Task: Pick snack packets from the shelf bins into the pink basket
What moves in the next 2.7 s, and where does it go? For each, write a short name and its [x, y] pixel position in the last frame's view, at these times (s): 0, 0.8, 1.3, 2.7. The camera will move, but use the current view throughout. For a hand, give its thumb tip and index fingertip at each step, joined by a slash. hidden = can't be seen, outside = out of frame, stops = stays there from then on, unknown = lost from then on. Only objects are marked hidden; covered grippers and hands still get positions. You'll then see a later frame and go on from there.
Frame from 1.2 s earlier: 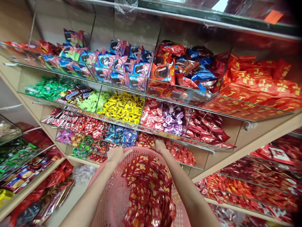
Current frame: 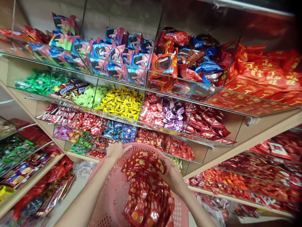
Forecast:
right hand: [161, 171]/[160, 159] [156, 181]/[154, 167] [163, 179]/[157, 168] [178, 180]/[174, 175]

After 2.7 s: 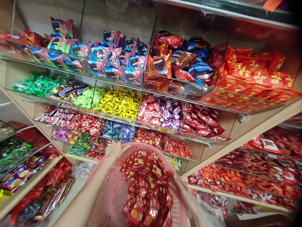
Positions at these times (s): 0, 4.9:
pink plastic basket: [137, 192] [99, 183]
left hand: [129, 145]/[119, 148] [102, 143]/[96, 147]

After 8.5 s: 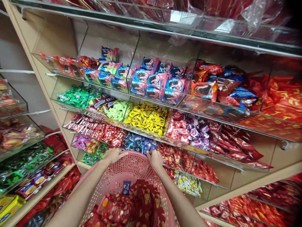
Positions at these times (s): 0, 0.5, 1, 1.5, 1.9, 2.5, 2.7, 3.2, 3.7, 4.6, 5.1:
pink plastic basket: [126, 197] [124, 199] [124, 199] [124, 199] [124, 199] [124, 201] [124, 200] [124, 201] [124, 200] [123, 204] [123, 204]
small blue candy packet: hidden [142, 155] [129, 174] [132, 175] [132, 175] [132, 175] [132, 175] [132, 175] [132, 175] [132, 175] hidden
small blue candy packet: hidden hidden hidden hidden hidden [140, 165] [138, 168] [133, 174] [134, 175] [134, 175] hidden
right hand: [148, 152]/[150, 155] [145, 158]/[146, 162] [134, 175]/[135, 177] [150, 155]/[148, 156] [152, 153]/[153, 156] [144, 161]/[144, 164] [142, 166]/[141, 169] [137, 173]/[138, 176] [149, 149]/[150, 144] [149, 150]/[151, 140] [132, 180]/[132, 167]

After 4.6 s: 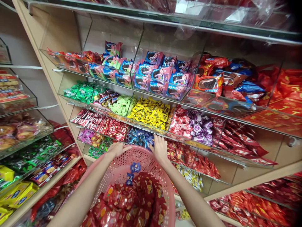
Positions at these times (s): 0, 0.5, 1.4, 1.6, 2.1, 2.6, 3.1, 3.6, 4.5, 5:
small blue candy packet: hidden [134, 167] [127, 172] stops
small blue candy packet: hidden hidden hidden hidden hidden [147, 149] [136, 165] [136, 166] [136, 166] hidden
small blue candy packet: hidden hidden hidden hidden hidden hidden hidden hidden [148, 143] [143, 167]
right hand: [152, 144]/[154, 135] [135, 172]/[135, 160] [140, 157]/[141, 156] [153, 144]/[153, 145] [156, 144]/[155, 144] [151, 151]/[150, 152] [139, 163]/[140, 166] [152, 145]/[150, 143] [149, 147]/[148, 137] [147, 168]/[142, 159]

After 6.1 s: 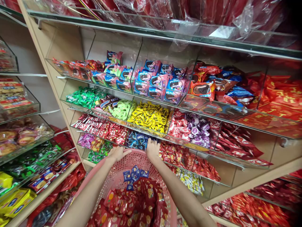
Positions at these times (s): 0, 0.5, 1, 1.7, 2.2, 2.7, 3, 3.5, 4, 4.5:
small blue candy packet: hidden hidden [144, 156] [142, 172] [142, 172] [142, 172] [142, 172] hidden hidden hidden
small blue candy packet: hidden hidden hidden hidden hidden hidden [147, 149] [130, 181] [129, 182] hidden
right hand: [149, 146]/[149, 141] [150, 146]/[150, 141] [147, 159]/[146, 153] [151, 145]/[151, 142] [154, 142]/[153, 137] [152, 143]/[154, 136] [147, 152]/[148, 142] [129, 185]/[130, 172] [146, 145]/[146, 146] [143, 138]/[138, 132]

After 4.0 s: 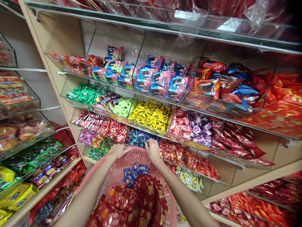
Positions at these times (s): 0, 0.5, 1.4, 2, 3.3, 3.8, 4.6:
small blue candy packet: hidden hidden hidden [132, 161] [134, 168] [134, 168] hidden
right hand: [146, 143]/[146, 144] [143, 136]/[138, 129] [141, 138]/[141, 129] [131, 164]/[131, 154] [152, 143]/[151, 141] [152, 142]/[151, 140] [137, 159]/[134, 155]

